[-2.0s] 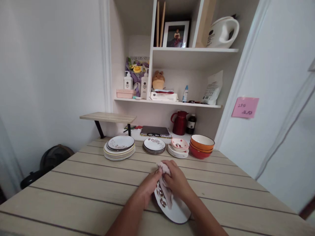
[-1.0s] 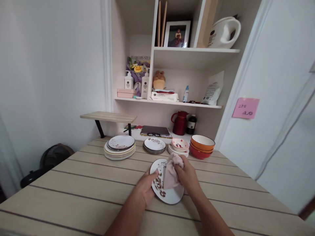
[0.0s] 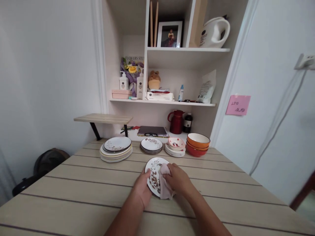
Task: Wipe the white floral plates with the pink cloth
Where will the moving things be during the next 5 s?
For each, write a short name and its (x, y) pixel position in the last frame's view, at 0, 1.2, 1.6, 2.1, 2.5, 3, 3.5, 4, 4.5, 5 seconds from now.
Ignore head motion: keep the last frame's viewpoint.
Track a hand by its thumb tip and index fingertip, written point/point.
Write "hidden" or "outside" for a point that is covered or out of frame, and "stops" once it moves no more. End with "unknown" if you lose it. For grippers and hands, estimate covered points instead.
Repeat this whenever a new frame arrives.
white floral plate: (160, 178) hidden (162, 178) (159, 175) (161, 177) (158, 172) stops
pink cloth: (165, 182) (156, 185) (158, 192) (164, 177) (156, 174) (158, 180) (162, 165) (156, 180) (162, 164) (153, 172)
right hand: (166, 175)/(165, 172) (157, 179)/(155, 173) (157, 186)/(156, 182) (166, 172)/(166, 168) (160, 172)/(155, 161) (162, 177)/(157, 175) (169, 170)/(162, 164) (161, 176)/(153, 174) (172, 169)/(164, 160) (157, 182)/(149, 172)

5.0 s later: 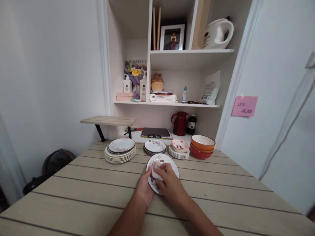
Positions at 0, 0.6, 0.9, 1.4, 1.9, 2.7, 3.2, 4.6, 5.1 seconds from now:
white floral plate: (163, 174) (164, 175) (158, 172) (162, 172) (169, 179) (171, 181) (161, 171) (164, 176) (159, 171)
pink cloth: (157, 174) (167, 166) (159, 176) (165, 166) (159, 179) (162, 173) (160, 176) (162, 168) (157, 172)
left hand: (154, 166)/(158, 163) (155, 167)/(158, 162) (150, 164)/(155, 162) (153, 165)/(158, 162) (157, 167)/(161, 164) (160, 169)/(162, 166) (152, 164)/(158, 161) (156, 167)/(159, 162) (152, 167)/(154, 163)
right hand: (161, 184)/(152, 174) (172, 171)/(167, 164) (166, 181)/(158, 173) (170, 171)/(165, 162) (164, 180)/(156, 175) (167, 174)/(160, 165) (166, 180)/(158, 172) (163, 176)/(160, 161) (183, 157)/(184, 153)

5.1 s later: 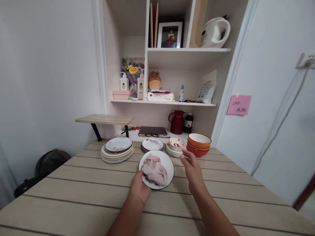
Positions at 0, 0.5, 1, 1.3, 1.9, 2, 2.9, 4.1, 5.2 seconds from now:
white floral plate: (157, 170) (156, 170) (161, 169) (170, 163) (170, 163) (168, 162) (162, 160) (166, 169) (165, 169)
pink cloth: (155, 170) (156, 171) (158, 172) (162, 165) (162, 167) (155, 168) (154, 174) (155, 174) (155, 168)
left hand: (149, 166)/(152, 161) (151, 167)/(152, 161) (145, 165)/(140, 159) (144, 161)/(139, 154) (167, 174)/(168, 170) (165, 173)/(160, 164) (157, 164)/(155, 161) (159, 165)/(157, 161) (159, 171)/(163, 167)
right hand: (181, 155)/(181, 151) (166, 163)/(162, 164) (169, 163)/(167, 163) (178, 161)/(176, 160) (177, 159)/(176, 156) (176, 158)/(176, 155) (172, 158)/(169, 154) (174, 160)/(174, 161) (171, 166)/(167, 167)

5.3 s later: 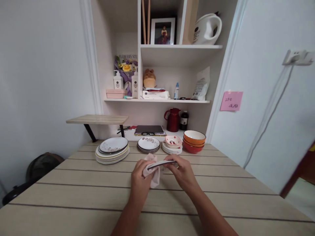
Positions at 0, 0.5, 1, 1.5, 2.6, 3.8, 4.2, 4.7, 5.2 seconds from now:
left hand: (155, 168)/(156, 165) (158, 166)/(154, 163) (155, 166)/(156, 165) (151, 162)/(151, 162) (155, 170)/(159, 166) (152, 164)/(153, 164) (154, 171)/(159, 164) (151, 162)/(150, 162) (151, 162)/(150, 161)
right hand: (165, 163)/(164, 164) (172, 155)/(171, 150) (172, 156)/(176, 145) (168, 157)/(169, 154) (166, 164)/(161, 159) (170, 154)/(171, 147) (164, 165)/(161, 161) (169, 156)/(168, 152) (169, 155)/(167, 149)

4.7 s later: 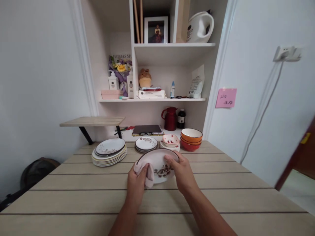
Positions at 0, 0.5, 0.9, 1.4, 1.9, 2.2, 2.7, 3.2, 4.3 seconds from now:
white floral plate: (157, 166) (157, 160) (159, 164) (164, 173) (157, 164) (165, 157) (165, 159) (155, 170) (157, 167)
pink cloth: (146, 174) (147, 173) (150, 175) (152, 178) (146, 173) (157, 180) (135, 168) (150, 171) (161, 171)
left hand: (148, 163)/(147, 163) (147, 163)/(147, 162) (151, 169)/(153, 166) (154, 169)/(153, 166) (146, 162)/(145, 159) (161, 169)/(158, 165) (132, 159)/(134, 158) (155, 169)/(143, 152) (158, 177)/(165, 171)
right hand: (166, 156)/(164, 152) (166, 155)/(164, 149) (165, 163)/(164, 161) (166, 168)/(165, 168) (165, 155)/(162, 153) (171, 152)/(169, 150) (171, 156)/(171, 155) (158, 161)/(157, 161) (163, 159)/(163, 161)

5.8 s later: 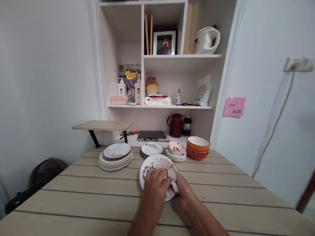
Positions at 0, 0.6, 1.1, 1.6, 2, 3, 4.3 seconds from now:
white floral plate: (158, 178) (163, 173) (163, 175) (158, 179) (165, 172) (157, 179) (159, 175)
pink cloth: (168, 176) (165, 174) (158, 172) (164, 176) (167, 176) (164, 178) (165, 175)
left hand: (168, 181)/(172, 180) (163, 181)/(168, 177) (155, 177)/(160, 170) (159, 180)/(166, 173) (162, 183)/(168, 176) (159, 179)/(165, 175) (159, 179)/(165, 171)
right hand: (169, 166)/(161, 170) (174, 164)/(167, 167) (172, 166)/(166, 169) (168, 167)/(161, 171) (175, 164)/(167, 167) (166, 166)/(159, 169) (170, 165)/(161, 168)

